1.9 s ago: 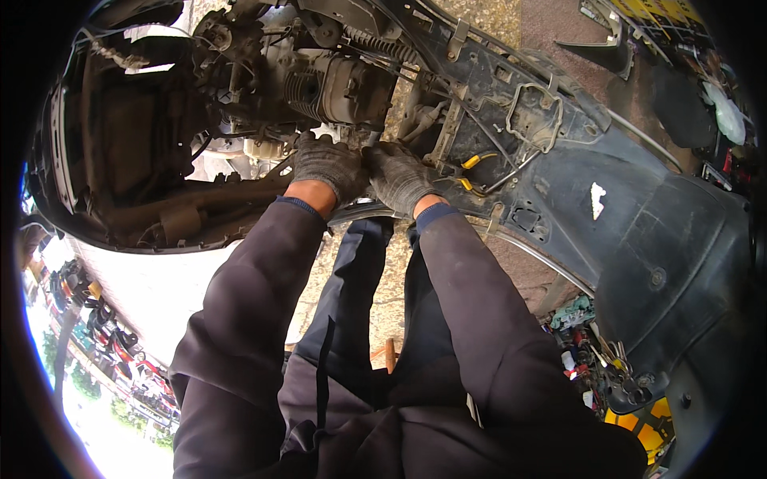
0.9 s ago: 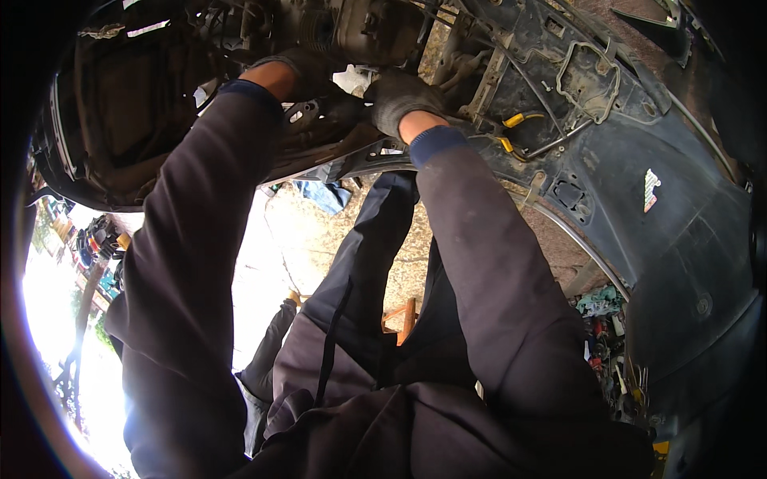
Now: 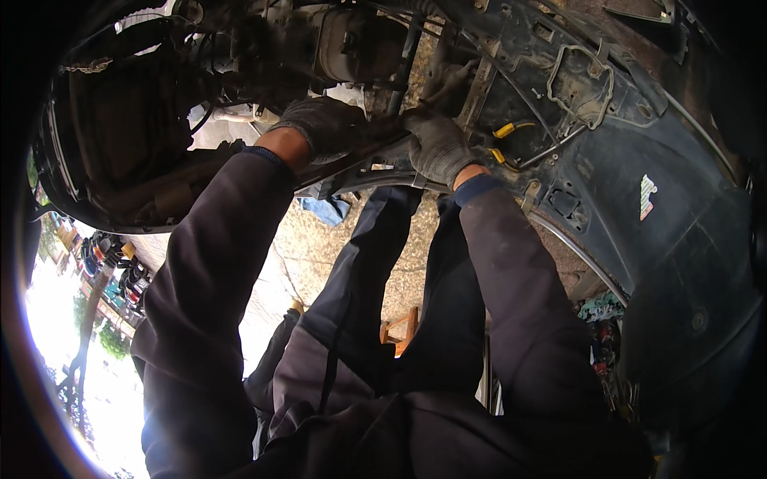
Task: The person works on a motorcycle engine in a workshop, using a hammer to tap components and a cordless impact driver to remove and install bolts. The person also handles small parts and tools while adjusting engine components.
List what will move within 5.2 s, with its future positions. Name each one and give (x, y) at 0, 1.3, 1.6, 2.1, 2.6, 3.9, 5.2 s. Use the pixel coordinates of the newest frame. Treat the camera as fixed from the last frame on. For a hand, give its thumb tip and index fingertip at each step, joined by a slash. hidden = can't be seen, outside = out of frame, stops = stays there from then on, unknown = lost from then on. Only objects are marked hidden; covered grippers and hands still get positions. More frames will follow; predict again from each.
left hand: (366, 131)/(353, 127) (362, 153)/(373, 134) (369, 155)/(386, 138) (363, 151)/(368, 136) (360, 147)/(372, 135) (377, 182)/(380, 154) (301, 321)/(289, 307)
right hand: (418, 141)/(407, 122) (394, 143)/(392, 127) (391, 143)/(387, 131) (383, 133)/(386, 123) (378, 130)/(379, 116) (417, 172)/(433, 147) (457, 384)/(465, 376)

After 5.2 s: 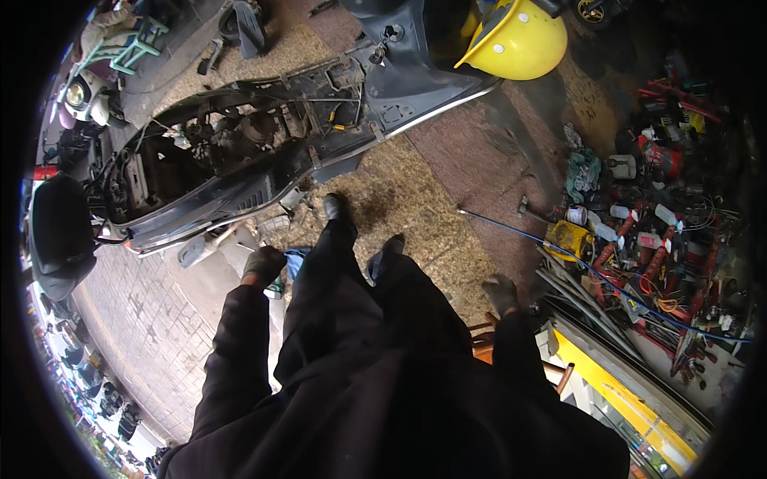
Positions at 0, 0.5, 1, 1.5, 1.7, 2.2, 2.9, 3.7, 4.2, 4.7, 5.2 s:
round clear plastic tub of metal bits: hidden hidden hidden hidden hidden hidden hidden hidden (680, 228) (702, 245) (704, 257)
left hand: (285, 260)/(277, 262) (292, 219)/(288, 217) (321, 157)/(316, 153) (373, 154)/(371, 155) (389, 159)/(388, 159) (508, 126)/(505, 125) (620, 133)/(616, 127) (628, 134)/(625, 131) (685, 208)/(675, 217) (708, 234)/(699, 251) (706, 240)/(705, 254)
right hand: (481, 283)/(486, 278) (468, 301)/(475, 298) (457, 310)/(461, 310) (505, 282)/(507, 284) (531, 266)/(532, 268) (592, 225)/(592, 228) (642, 257)/(641, 261) (670, 277)/(670, 281) (678, 222)/(677, 227) (692, 235)/(697, 248) (693, 244)/(697, 255)

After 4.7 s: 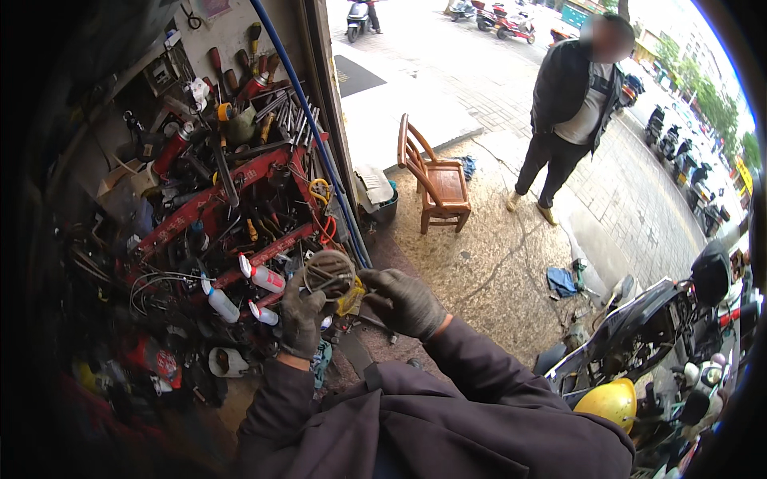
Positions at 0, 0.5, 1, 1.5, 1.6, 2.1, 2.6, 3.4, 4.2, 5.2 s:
round clear plastic tub of metal bits: (330, 275) (344, 256) (344, 274) (345, 288) (340, 290) (337, 290) (240, 257) hidden hidden hidden
long copper-coloured socket bit: hidden hidden hidden hidden (373, 287) (423, 261) (459, 274) (435, 302) (444, 272) (593, 312)
left hand: (316, 295)/(317, 264) (341, 285)/(311, 256) (355, 304)/(307, 271) (351, 310)/(314, 287) (343, 310)/(312, 290) (327, 306)/(322, 295) (235, 265)/(239, 257) (225, 220)/(225, 220) (432, 261)/(436, 262) (599, 292)/(595, 294)
right hand: (371, 300)/(365, 276) (416, 288)/(410, 269) (380, 288)/(376, 265) (375, 292)/(377, 283) (391, 282)/(392, 277) (444, 256)/(439, 261) (462, 284)/(459, 280) (434, 306)/(431, 309) (454, 276)/(452, 276) (591, 316)/(586, 318)

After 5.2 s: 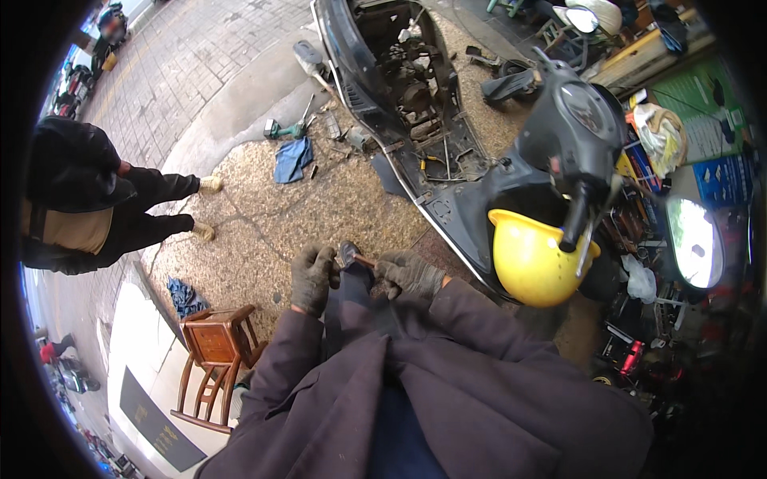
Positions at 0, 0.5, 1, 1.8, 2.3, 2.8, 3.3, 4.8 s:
long copper-coloured socket bit: (366, 260) (325, 191) hidden hidden hidden (244, 138) hidden hidden
green cordless impact driver with extension bar: (286, 131) (286, 131) (286, 131) (286, 131) (286, 131) (293, 135) (289, 123) (360, 180)
left hand: (331, 249)/(334, 256) (313, 182)/(316, 188) (262, 133)/(266, 141) (262, 129)/(264, 134) (269, 148)/(272, 151) (249, 134)/(254, 139) (241, 124)/(245, 127) (317, 53)/(325, 61)
right hand: (375, 269)/(376, 277) (329, 192)/(332, 205) (326, 150)/(326, 157) (306, 133)/(306, 139) (288, 128)/(286, 133) (292, 132)/(291, 136) (287, 130)/(288, 134) (371, 187)/(363, 188)

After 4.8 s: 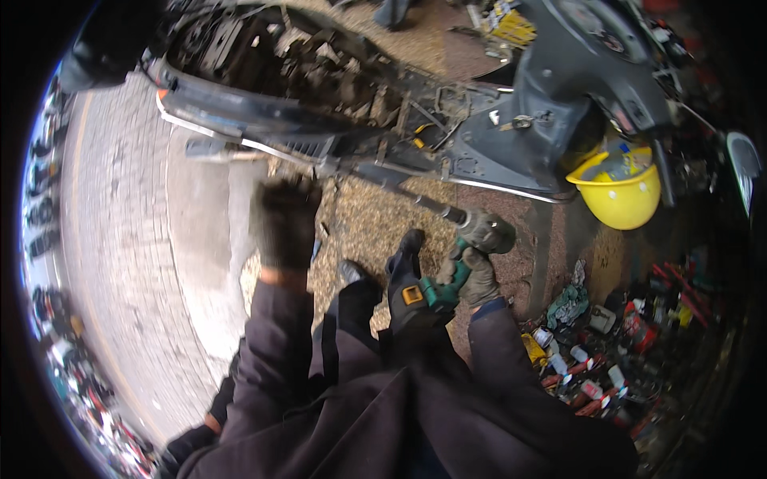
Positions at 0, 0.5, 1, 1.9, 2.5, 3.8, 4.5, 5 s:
long copper-coloured socket bit: hidden hidden (304, 123) (378, 109) (377, 105) hidden (378, 106) hidden
green cordless impact driver with extension bar: (461, 261) (480, 237) (500, 219) (469, 160) (457, 133) (458, 128) (468, 140) (465, 151)
left hand: (262, 183)/(286, 183) (295, 151)/(319, 153) (330, 131)/(344, 144) (384, 106)/(392, 108) (381, 103)/(390, 104) (371, 102)/(378, 102) (371, 109)/(381, 102) (366, 97)/(370, 98)
right hand: (471, 252)/(454, 253) (484, 226)/(472, 227) (497, 215)/(485, 215) (467, 151)/(462, 160) (458, 125)/(454, 137) (463, 129)/(456, 131) (473, 141)/(465, 146) (472, 152)/(462, 156)

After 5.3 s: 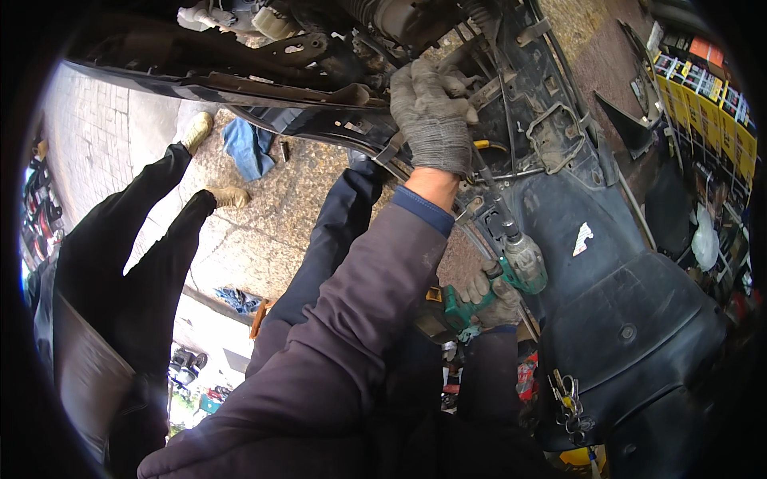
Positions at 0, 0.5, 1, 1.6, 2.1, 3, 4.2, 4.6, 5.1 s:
long copper-coloured socket bit: hidden hidden hidden (477, 102) (453, 16) hidden (469, 25) (475, 77) hidden
green cordless impact driver with extension bar: (494, 287) (467, 309) (459, 339) (486, 304) (532, 242) (552, 239) (547, 250) (507, 284) (470, 325)
left hand: (450, 75)/(436, 65) (426, 100)/(429, 98) (492, 171)/(494, 175) (495, 106)/(498, 110) (469, 15)/(477, 26) (478, 8)/(477, 22) outside/(462, 10) (470, 48)/(486, 63) (488, 134)/(489, 139)
right hand: (502, 284)/(488, 265) (476, 302)/(465, 285) (466, 335)/(460, 322) (493, 296)/(483, 281) (536, 231)/(525, 212) (540, 234)/(535, 206) (554, 244)/(540, 224) (511, 278)/(502, 264) (474, 318)/(469, 306)

